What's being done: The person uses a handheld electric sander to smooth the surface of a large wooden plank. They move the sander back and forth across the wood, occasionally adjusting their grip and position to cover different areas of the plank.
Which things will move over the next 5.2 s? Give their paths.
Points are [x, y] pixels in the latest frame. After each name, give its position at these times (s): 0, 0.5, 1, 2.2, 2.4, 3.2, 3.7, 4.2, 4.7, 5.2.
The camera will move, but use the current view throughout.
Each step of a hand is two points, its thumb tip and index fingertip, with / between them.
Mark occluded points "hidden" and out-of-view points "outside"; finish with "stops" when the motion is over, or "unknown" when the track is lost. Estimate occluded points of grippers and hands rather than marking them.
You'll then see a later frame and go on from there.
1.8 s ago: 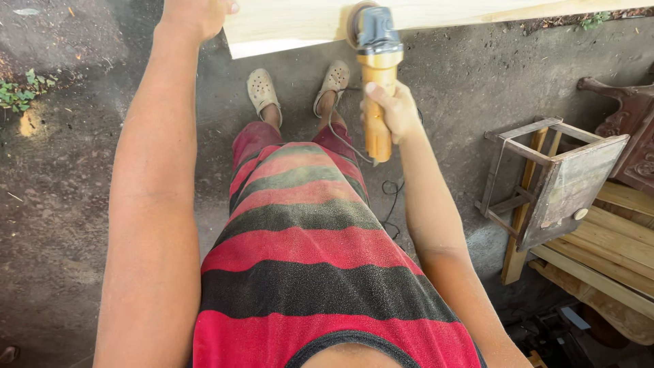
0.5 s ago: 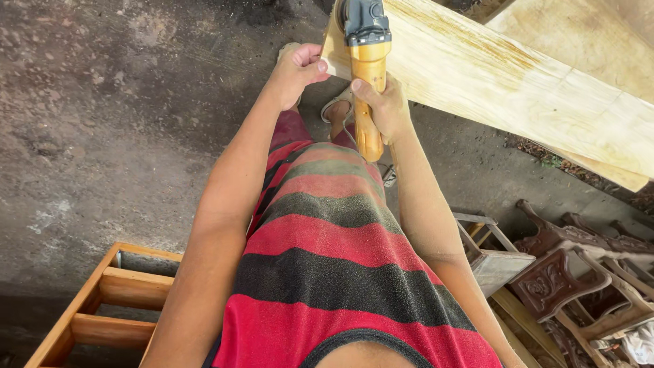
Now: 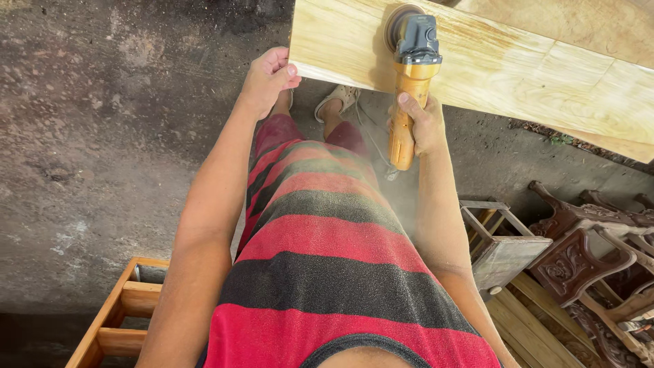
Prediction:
yellow and grey electric sander: [412, 82] [485, 105] [375, 61] [486, 97] [494, 100] [377, 61] [460, 86] [503, 101] [359, 62] [367, 70]
left hand: [293, 66]/[297, 55] [287, 63]/[279, 27] [306, 65]/[290, 24] [285, 60]/[277, 16] [293, 61]/[281, 21] [296, 77]/outside [283, 73]/outside [291, 67]/outside [309, 67]/outside [290, 77]/outside
right hand: [401, 93]/[401, 91] [483, 112]/[470, 113] [367, 74]/[366, 78] [483, 98]/[470, 101] [495, 99]/[475, 102] [367, 62]/[363, 71] [459, 83]/[446, 89] [503, 101]/[484, 102] [350, 74]/[348, 70] [357, 75]/[354, 80]

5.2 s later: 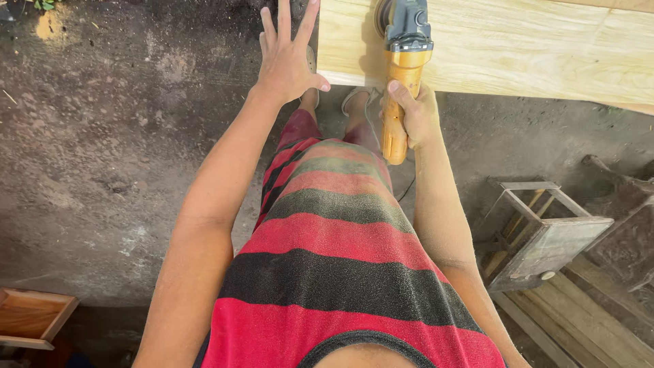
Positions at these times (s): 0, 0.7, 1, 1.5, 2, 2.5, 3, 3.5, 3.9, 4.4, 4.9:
yellow and grey electric sander: [404, 72] [489, 90] [504, 95] [472, 75] [495, 61] [519, 67] [413, 82] [356, 65] [447, 97] [402, 75] [532, 88]
left hand: [324, 90]/[313, 1] [327, 87]/outside [373, 71]/outside [385, 52]/outside [389, 59]/outside [382, 66]/[373, 10] unknown
right hand: [393, 81]/[390, 84] [488, 88]/[474, 92] [504, 93]/[487, 95] [463, 81]/[456, 79] [493, 60]/[480, 64] [513, 65]/[499, 71] [405, 95]/[402, 93] [343, 75]/[347, 73] [434, 99]/[429, 103] [389, 83]/[388, 84] [530, 86]/[514, 93]

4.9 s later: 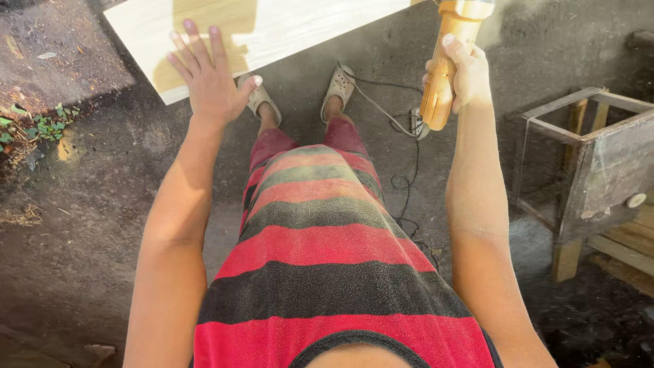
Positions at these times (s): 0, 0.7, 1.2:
yellow and grey electric sander: [455, 39] [445, 58] outside
left hand: [262, 80]/[212, 29] [247, 93]/[221, 53] [426, 92]/[442, 73]
right hand: [447, 40]/[442, 51] [433, 79]/[434, 71] outside

